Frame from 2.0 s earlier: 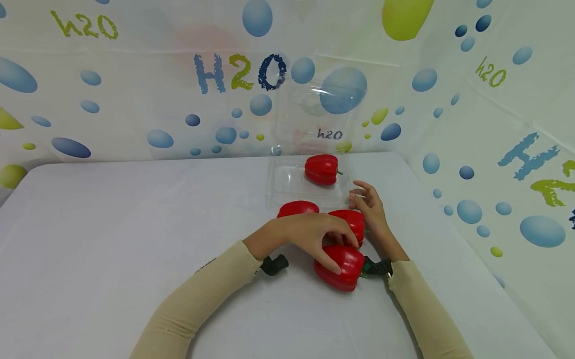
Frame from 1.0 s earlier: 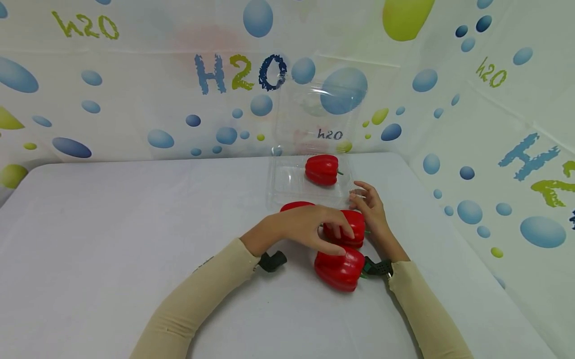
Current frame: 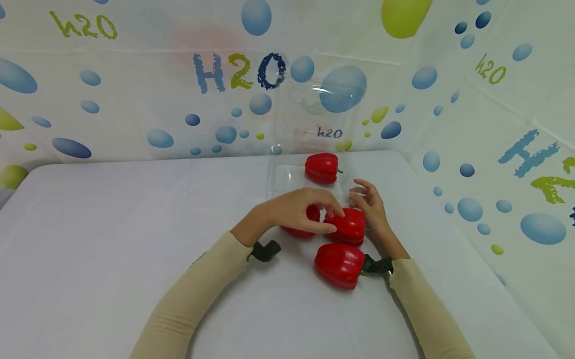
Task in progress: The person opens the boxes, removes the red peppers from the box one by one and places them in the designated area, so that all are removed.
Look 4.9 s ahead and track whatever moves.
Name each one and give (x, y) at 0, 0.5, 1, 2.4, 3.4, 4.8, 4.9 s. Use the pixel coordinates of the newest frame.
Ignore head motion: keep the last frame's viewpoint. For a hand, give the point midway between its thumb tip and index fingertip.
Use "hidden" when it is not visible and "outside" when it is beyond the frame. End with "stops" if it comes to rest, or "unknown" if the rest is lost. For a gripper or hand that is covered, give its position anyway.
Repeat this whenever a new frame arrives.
left hand: (326, 224) (319, 211) (313, 191) (300, 181) (297, 173) (305, 166) (306, 166)

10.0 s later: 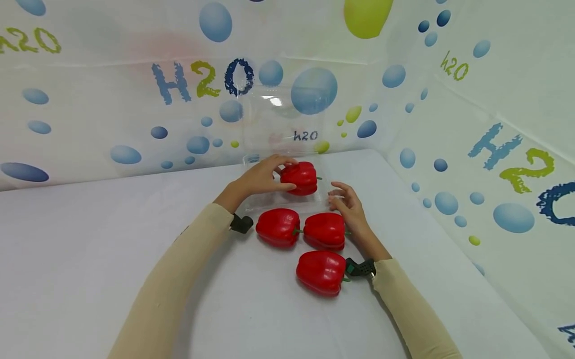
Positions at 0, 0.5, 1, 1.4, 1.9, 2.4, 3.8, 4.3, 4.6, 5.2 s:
red bell pepper: (299, 178) (299, 179) (296, 180) (293, 183) (291, 183) (289, 184) (290, 194) (293, 204) (294, 212) (294, 226)
left hand: (286, 176) (284, 177) (280, 178) (276, 181) (274, 181) (271, 182) (270, 194) (273, 205) (274, 214) (273, 227)

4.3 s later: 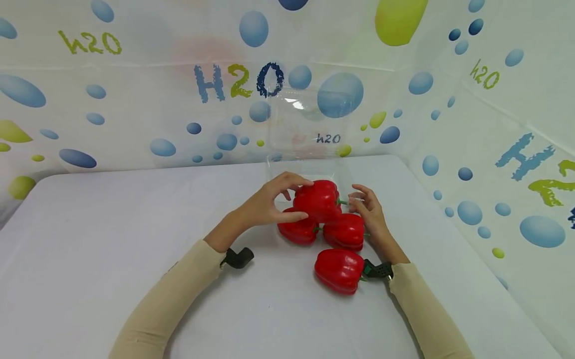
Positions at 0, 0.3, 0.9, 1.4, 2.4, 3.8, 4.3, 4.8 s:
red bell pepper: (316, 201) (317, 209) (317, 222) (316, 229) (310, 244) (289, 253) (286, 256) (287, 260)
left hand: (297, 201) (299, 209) (297, 222) (296, 229) (290, 244) (271, 250) (270, 254) (271, 256)

